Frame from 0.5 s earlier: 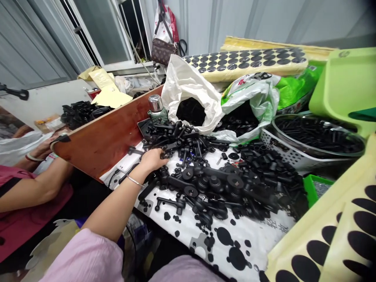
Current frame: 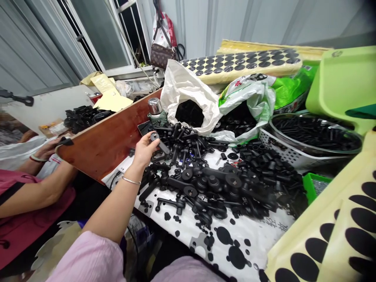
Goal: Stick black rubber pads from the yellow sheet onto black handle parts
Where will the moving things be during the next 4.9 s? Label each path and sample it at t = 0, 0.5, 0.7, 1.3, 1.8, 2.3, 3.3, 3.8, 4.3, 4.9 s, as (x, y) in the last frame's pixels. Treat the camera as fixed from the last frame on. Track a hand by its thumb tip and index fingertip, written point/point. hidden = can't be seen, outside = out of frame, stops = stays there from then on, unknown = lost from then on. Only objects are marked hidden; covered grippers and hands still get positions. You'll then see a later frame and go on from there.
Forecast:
black plastic handle: (160, 143) (202, 183) (247, 232) (252, 229) (241, 218) (243, 222) (245, 220) (244, 220) (242, 224) (244, 226)
black rubber pad: hidden (349, 253) (317, 247) (293, 235) (265, 220) (257, 218) (252, 218) (250, 217) (250, 220) (256, 227)
left hand: (160, 138)/(156, 133) (206, 168)/(208, 157) (263, 232)/(260, 198) (270, 246)/(260, 206) (256, 236)/(245, 192) (260, 239)/(253, 195) (250, 220)/(248, 194) (249, 221)/(248, 196) (248, 235)/(247, 198) (247, 238)/(252, 201)

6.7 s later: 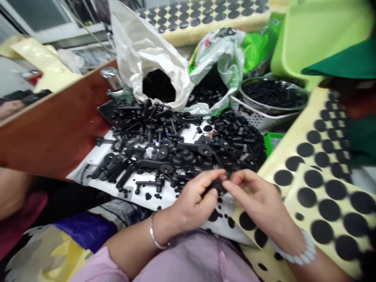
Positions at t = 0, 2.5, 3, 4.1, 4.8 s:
yellow sheet of black pads: (323, 231) (323, 237) (299, 220) (295, 216) (294, 216)
black rubber pad: (347, 248) (347, 248) (347, 248) (302, 202) (301, 201)
left hand: (215, 189)/(224, 172) (247, 196)/(255, 173) (278, 252)/(291, 231) (280, 251)/(292, 229) (282, 251)/(293, 230)
right hand: (225, 181)/(233, 187) (371, 243)/outside (352, 225)/(353, 211) (321, 206)/(320, 210) (319, 198)/(311, 196)

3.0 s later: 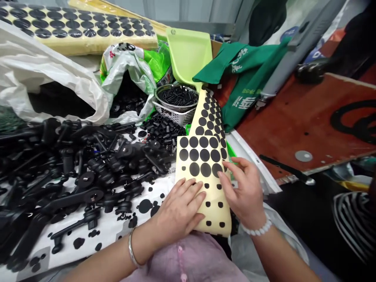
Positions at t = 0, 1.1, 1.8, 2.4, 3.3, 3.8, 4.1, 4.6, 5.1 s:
yellow sheet of black pads: (203, 184) (202, 182) (201, 183) (200, 181) (190, 194) stops
black plastic handle: hidden hidden hidden hidden (56, 141) (46, 145) (56, 178) (134, 183) (133, 193)
black rubber pad: (206, 169) (204, 170) (204, 170) (210, 184) hidden hidden hidden (141, 183) (157, 183)
left hand: (202, 214)/(205, 194) (203, 213)/(206, 192) (203, 212)/(206, 192) (204, 213)/(206, 192) (76, 156)/(71, 152) (49, 154)/(50, 150) (47, 175)/(68, 158) (137, 191)/(132, 165) (147, 195)/(141, 170)
right hand: (222, 172)/(222, 164) (211, 168)/(212, 171) (208, 164)/(207, 164) (223, 192)/(220, 193) unknown

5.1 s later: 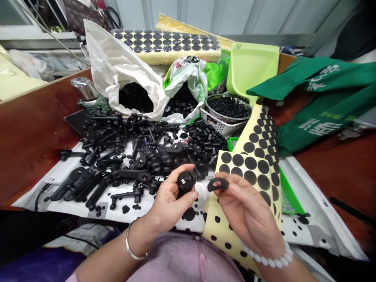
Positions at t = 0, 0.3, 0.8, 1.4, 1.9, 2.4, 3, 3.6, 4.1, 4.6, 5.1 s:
yellow sheet of black pads: (241, 208) (241, 208) (241, 208) (241, 208) (241, 208) (241, 208) (241, 208) (241, 208) (239, 205) (238, 203) (249, 206)
black plastic handle: (185, 185) (196, 184) (197, 190) (196, 189) (198, 187) (196, 194) (200, 188) (186, 198) (76, 169) hidden hidden
black rubber pad: (218, 184) (215, 185) (206, 185) (203, 185) (202, 183) (201, 183) (203, 183) (190, 195) hidden hidden hidden
left hand: (199, 192)/(193, 168) (204, 194)/(199, 171) (206, 201)/(203, 172) (205, 196)/(202, 172) (203, 192)/(201, 173) (199, 185)/(199, 173) (202, 189)/(199, 175) (186, 185)/(194, 185) (84, 165)/(81, 161) (107, 163)/(101, 152) (250, 239)/(261, 222)
right hand: (230, 181)/(224, 179) (227, 180)/(218, 174) (217, 181)/(216, 189) (213, 180)/(214, 188) (211, 181)/(211, 187) (208, 179)/(209, 185) (213, 182)/(214, 180) (211, 189)/(209, 188) unknown

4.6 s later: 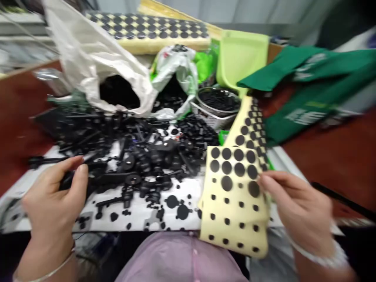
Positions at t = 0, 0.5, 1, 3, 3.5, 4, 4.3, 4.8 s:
yellow sheet of black pads: (235, 200) (245, 201) (246, 202) (239, 207) stops
black plastic handle: hidden hidden hidden (106, 138) (190, 196) (194, 190) (194, 189) (197, 186)
black rubber pad: (254, 189) (254, 189) (255, 190) hidden (210, 184) (204, 183) (203, 184) (202, 181)
left hand: (91, 168)/(83, 156) (248, 235)/(258, 217) (248, 233)/(257, 216) (117, 138)/(118, 131) (198, 199)/(196, 170) (204, 201)/(200, 170) (205, 200)/(201, 171) (204, 191)/(200, 171)
right hand: (265, 180)/(265, 179) (274, 189)/(267, 184) (269, 186)/(267, 189) unknown

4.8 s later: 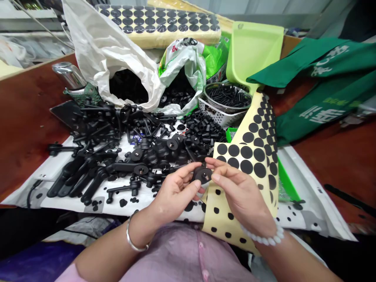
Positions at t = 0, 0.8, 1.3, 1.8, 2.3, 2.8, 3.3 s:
black plastic handle: (199, 178) (198, 189) (85, 169) (69, 170) hidden hidden hidden
black rubber pad: (204, 175) (203, 180) (94, 166) hidden hidden hidden hidden
left hand: (206, 183)/(203, 164) (207, 181)/(207, 173) (88, 164)/(98, 159) (86, 166)/(78, 157) (217, 203)/(217, 182) (222, 203)/(218, 178) (223, 202)/(218, 179)

